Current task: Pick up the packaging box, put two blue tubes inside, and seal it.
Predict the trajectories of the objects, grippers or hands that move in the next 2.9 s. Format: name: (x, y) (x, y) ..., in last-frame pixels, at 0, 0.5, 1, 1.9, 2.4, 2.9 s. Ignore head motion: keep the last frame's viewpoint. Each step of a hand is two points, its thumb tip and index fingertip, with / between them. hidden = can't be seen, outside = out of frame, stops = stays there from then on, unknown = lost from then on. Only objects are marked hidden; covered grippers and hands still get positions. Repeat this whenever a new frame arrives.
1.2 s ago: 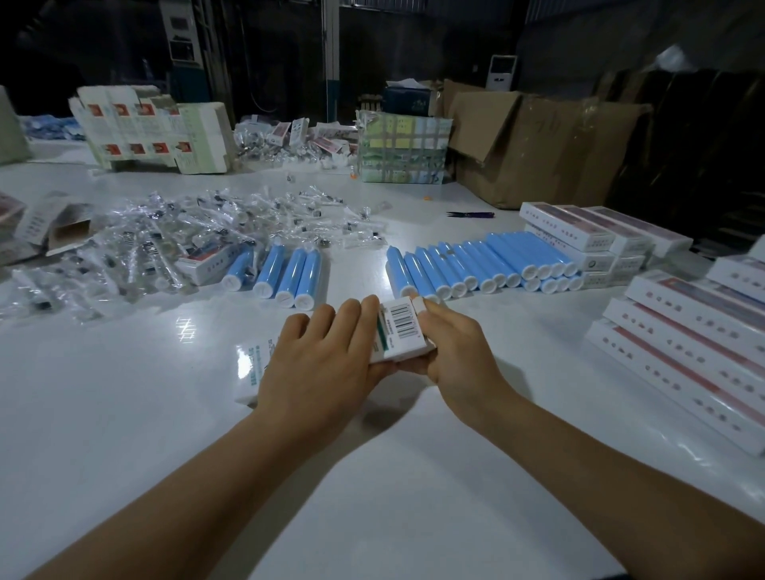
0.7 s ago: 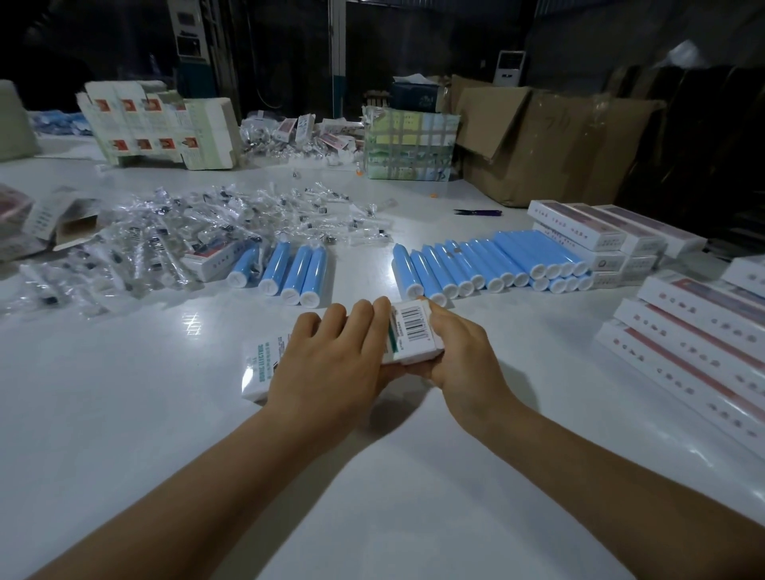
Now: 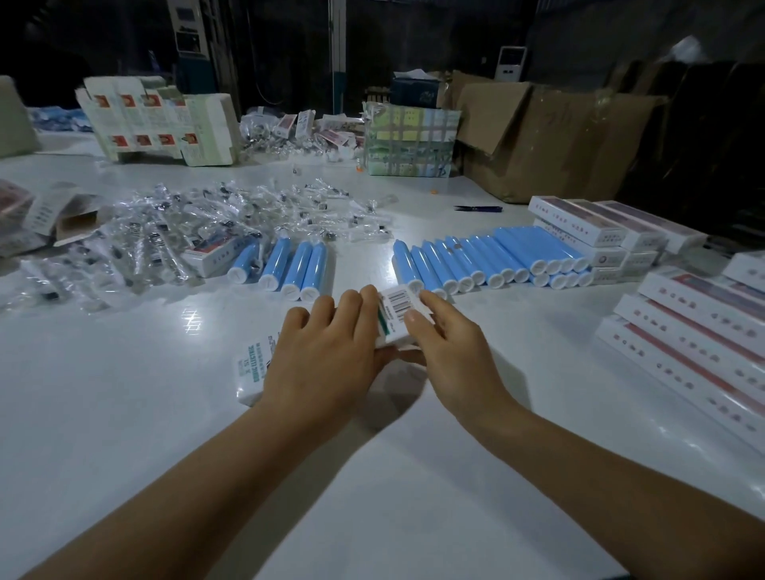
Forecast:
white and pink packaging box: (335, 343) (328, 348) (329, 350) (314, 337) (431, 267) outside
left hand: (392, 340)/(355, 298) (382, 347)/(346, 300) (396, 338)/(364, 277) (264, 285)/(313, 298) unknown
right hand: (407, 308)/(404, 285) (403, 316)/(396, 300) (390, 320)/(395, 284) (303, 397)/(323, 303) (468, 281)/(448, 255) outside

